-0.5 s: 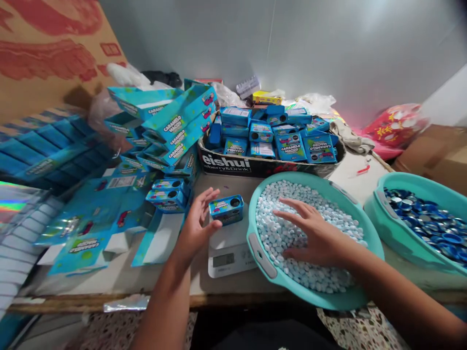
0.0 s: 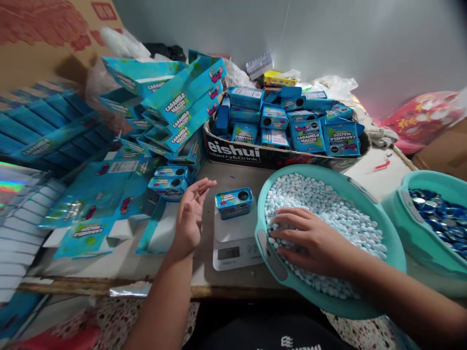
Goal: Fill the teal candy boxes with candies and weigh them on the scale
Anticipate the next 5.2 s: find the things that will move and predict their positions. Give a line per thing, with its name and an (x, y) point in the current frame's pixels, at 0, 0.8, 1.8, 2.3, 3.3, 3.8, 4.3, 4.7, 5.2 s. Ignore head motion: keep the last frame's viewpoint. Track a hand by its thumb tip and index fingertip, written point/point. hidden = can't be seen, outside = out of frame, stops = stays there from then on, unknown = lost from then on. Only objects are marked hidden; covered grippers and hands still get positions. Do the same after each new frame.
pinch of white and blue candies: hidden hidden hidden hidden hidden hidden (263, 181) (251, 183) (237, 185)
left hand: (185, 201)/(206, 181) (208, 236)/(214, 222) (255, 276)/(257, 269) (241, 277)/(243, 278) (235, 235)/(241, 231) (240, 186)/(237, 183) (218, 171)/(223, 175) (220, 168)/(226, 173) (232, 184)/(235, 187)
right hand: (279, 249)/(269, 240) (298, 229)/(301, 235) (298, 236)/(298, 235) (300, 236)/(299, 235) (299, 239)/(299, 235) (311, 250)/(306, 248) (265, 186)/(259, 186) (244, 185)/(244, 188) (243, 185)/(236, 186)

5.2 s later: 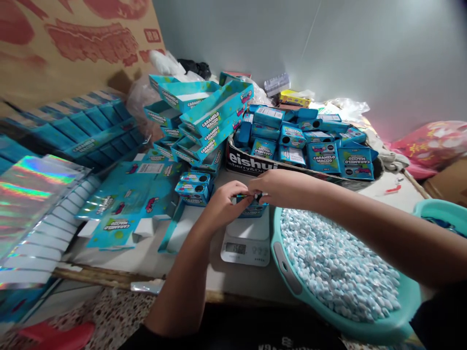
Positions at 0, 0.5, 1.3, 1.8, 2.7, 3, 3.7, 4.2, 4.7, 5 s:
left hand: (254, 196)/(256, 198) (252, 198)/(251, 196) (257, 199)/(258, 195) (259, 249)/(270, 247) (280, 203)/(288, 216) unknown
right hand: (263, 197)/(257, 198) (265, 199)/(246, 196) (322, 231)/(314, 226) (321, 241)/(312, 233) (320, 246)/(309, 237) (320, 247)/(309, 237) (319, 248)/(311, 240) (314, 256)/(309, 251) (323, 251)/(329, 265) (319, 256)/(312, 255)

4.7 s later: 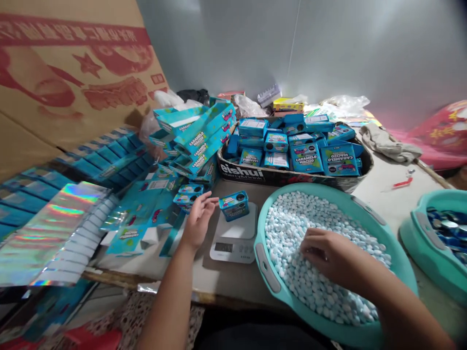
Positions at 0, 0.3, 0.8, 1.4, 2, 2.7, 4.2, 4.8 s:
teal candy box: (234, 205) (235, 206) (233, 205) (233, 205) (262, 204) (234, 209) stops
left hand: (215, 202)/(214, 195) (230, 207)/(230, 197) (192, 206)/(201, 189) (189, 206)/(202, 190) (257, 220)/(277, 204) (228, 211)/(217, 189) (209, 204)/(209, 192) (208, 207)/(206, 193)
right hand: (305, 251)/(310, 265) (302, 256)/(296, 256) (304, 249)/(302, 258) (303, 246)/(303, 253) (307, 229)/(299, 224) (303, 238)/(297, 233) (305, 239)/(304, 243) (298, 220)/(302, 230)

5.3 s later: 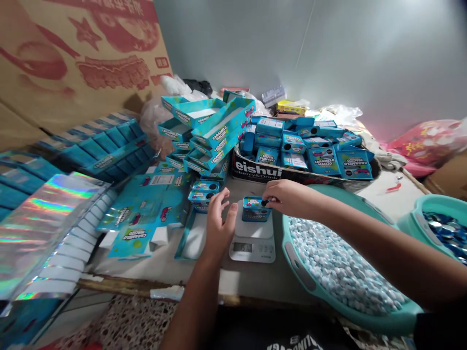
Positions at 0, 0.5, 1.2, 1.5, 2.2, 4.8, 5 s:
teal candy box: (256, 209) (256, 209) (266, 207) (226, 209) (207, 210) hidden hidden
left hand: (234, 204)/(229, 189) (231, 203)/(227, 190) (271, 211)/(267, 193) (242, 208)/(238, 196) (221, 206)/(206, 184) unknown
right hand: (268, 204)/(265, 206) (327, 217)/(316, 207) (324, 239)/(319, 233) (326, 238)/(319, 231) (328, 184)/(326, 171) unknown

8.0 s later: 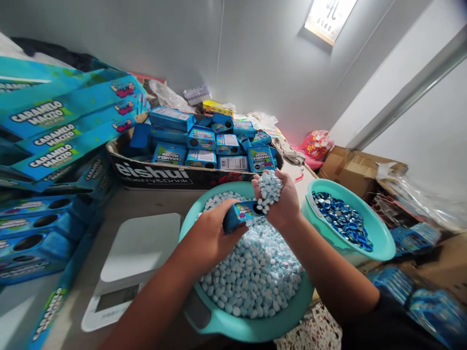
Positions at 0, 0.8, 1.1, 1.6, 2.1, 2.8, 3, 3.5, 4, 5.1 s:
teal candy box: (243, 214) (244, 217) (246, 216) (245, 216) (246, 216) (243, 210) (243, 206) (241, 205) (219, 195) (231, 201)
handful of white and blue candies: (269, 189) (271, 188) (271, 189) (270, 192) (267, 198) hidden hidden hidden hidden hidden
left hand: (246, 225)/(244, 206) (247, 227)/(247, 208) (247, 227)/(244, 207) (247, 227)/(245, 208) (247, 227)/(244, 207) (243, 221)/(239, 202) (243, 219)/(237, 198) (240, 215)/(235, 196) (229, 203)/(217, 189) (235, 213)/(230, 196)
right hand: (275, 170)/(268, 170) (279, 169)/(270, 175) (278, 171)/(272, 180) (277, 174)/(271, 180) (276, 178)/(274, 187) (273, 179)/(255, 184) (282, 174)/(254, 174) (270, 173)/(246, 170) (235, 220)/(235, 215) (270, 164)/(269, 170)

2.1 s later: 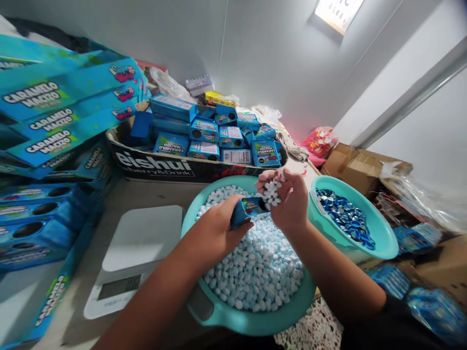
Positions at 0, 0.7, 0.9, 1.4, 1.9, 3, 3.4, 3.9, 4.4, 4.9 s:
teal candy box: (249, 210) (246, 204) (246, 200) (244, 199) (222, 188) (234, 195) (244, 202) (243, 204) stops
handful of white and blue candies: hidden hidden hidden hidden hidden (276, 178) (274, 175) (269, 177) (264, 181) (266, 183)
left hand: (250, 221)/(248, 201) (247, 216)/(243, 196) (247, 213)/(241, 192) (243, 209)/(238, 190) (232, 196)/(220, 182) (238, 207)/(233, 190) (244, 215)/(242, 195) (244, 215)/(241, 195) (244, 214)/(241, 195) (249, 219)/(245, 192)
right hand: (283, 171)/(280, 182) (280, 172)/(261, 177) (290, 167)/(260, 166) (277, 166)/(251, 163) (238, 215)/(237, 209) (276, 158)/(275, 164) (283, 149)/(278, 161) (279, 152)/(276, 168) (282, 150)/(274, 173) (288, 148)/(277, 174)

